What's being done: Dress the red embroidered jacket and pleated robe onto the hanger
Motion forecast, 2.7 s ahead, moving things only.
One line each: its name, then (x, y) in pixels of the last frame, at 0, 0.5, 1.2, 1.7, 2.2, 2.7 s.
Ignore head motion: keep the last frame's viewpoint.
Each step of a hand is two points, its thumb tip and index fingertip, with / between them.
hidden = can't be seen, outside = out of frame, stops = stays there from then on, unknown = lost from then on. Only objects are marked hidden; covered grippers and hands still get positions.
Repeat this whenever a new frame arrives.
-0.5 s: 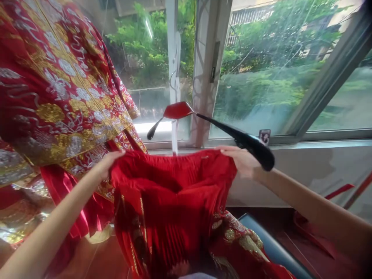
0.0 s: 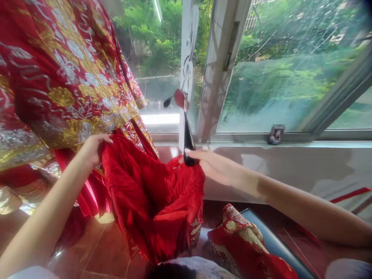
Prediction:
red pleated robe with drawstring: (156, 200) (173, 188) (179, 159) (184, 169) (200, 163) (186, 164)
red and black hanger: (180, 99) (183, 99) (183, 98) (183, 97) (189, 98) (189, 98)
right hand: (186, 149)/(179, 160) (246, 130)/(256, 151) unknown

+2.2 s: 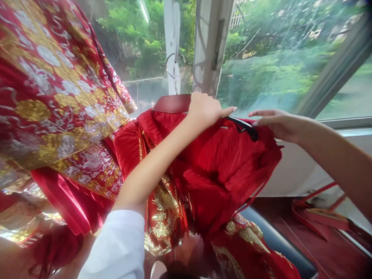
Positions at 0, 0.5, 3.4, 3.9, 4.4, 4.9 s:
red pleated robe with drawstring: (195, 170) (179, 173) (176, 169) (177, 170) (180, 167) (185, 162)
left hand: (233, 107)/(211, 113) (209, 106)/(227, 84) (142, 111)/(134, 122) (138, 109)/(138, 121) (129, 112)/(135, 121) (135, 151)/(118, 135)

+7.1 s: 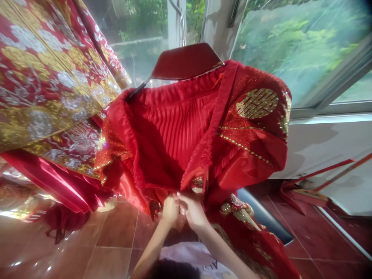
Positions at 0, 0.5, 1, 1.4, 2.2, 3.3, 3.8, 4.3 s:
red pleated robe with drawstring: (189, 139) (186, 147) (185, 146) (182, 146) (195, 146) (194, 147) (191, 146) (191, 149)
left hand: (177, 200)/(179, 208) (178, 197)/(182, 195) (166, 192)/(171, 189) (161, 181)/(166, 189) (176, 198)/(182, 209) (157, 179)/(154, 178) (150, 184)/(146, 187) (163, 179)/(169, 188)
right hand: (179, 190)/(180, 204) (177, 170)/(176, 181) (171, 194)/(168, 201) (172, 161)/(177, 167) (168, 189)/(166, 198) (166, 187)/(162, 192) (167, 188)/(165, 195) (167, 187)/(165, 192)

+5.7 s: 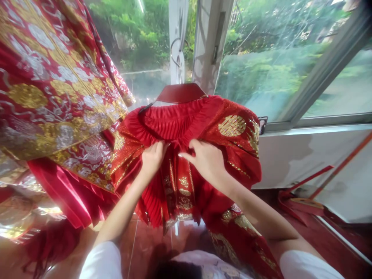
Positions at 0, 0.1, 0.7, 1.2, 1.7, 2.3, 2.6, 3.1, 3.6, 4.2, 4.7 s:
red pleated robe with drawstring: (185, 159) (185, 159) (180, 165) (177, 172) (179, 169) (186, 165) (188, 166) (184, 164) stops
left hand: (167, 144)/(164, 147) (166, 145)/(164, 147) (173, 143)/(165, 141) (153, 138)/(142, 140) (167, 123)/(166, 128) (170, 137)/(172, 138) (162, 136)/(165, 137) (165, 131)/(163, 136) (169, 131)/(162, 138) (167, 134)/(161, 134) (147, 128)/(150, 115)
right hand: (180, 152)/(189, 148) (177, 147)/(184, 145) (179, 137)/(186, 137) (201, 135)/(203, 129) (184, 127)/(188, 114) (178, 133)/(165, 120) (187, 133)/(176, 108) (190, 126)/(188, 105) (188, 133)/(182, 112) (193, 128)/(192, 115) (228, 117)/(233, 99)

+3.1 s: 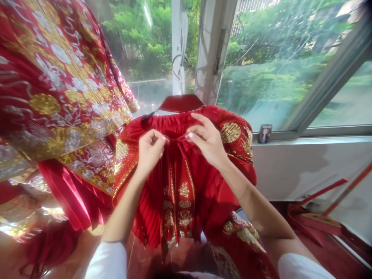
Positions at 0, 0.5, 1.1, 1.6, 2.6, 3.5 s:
red pleated robe with drawstring: (183, 172) (184, 174) (184, 172) (184, 173) (194, 172) (198, 166)
left hand: (166, 139)/(163, 143) (169, 139)/(163, 145) (168, 141)/(162, 141) (149, 136)/(152, 123) (153, 116)/(146, 126) (153, 142)/(140, 123)
right hand: (189, 135)/(188, 116) (187, 142)/(183, 122) (193, 137)/(193, 125) (227, 127)/(232, 111) (217, 114)/(211, 113) (228, 127)/(231, 110)

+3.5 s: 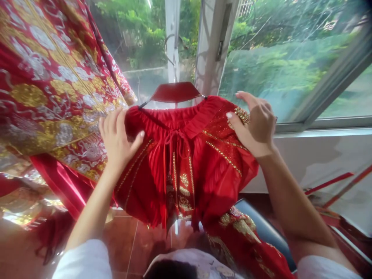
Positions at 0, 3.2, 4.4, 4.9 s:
red pleated robe with drawstring: (186, 161) (196, 174) stops
red and gold embroidered jacket: (247, 242) (27, 203) (46, 205) (94, 161)
right hand: (225, 118)/(229, 99) (45, 116)/(33, 121) (104, 122)/(124, 126) (109, 113)/(108, 111)

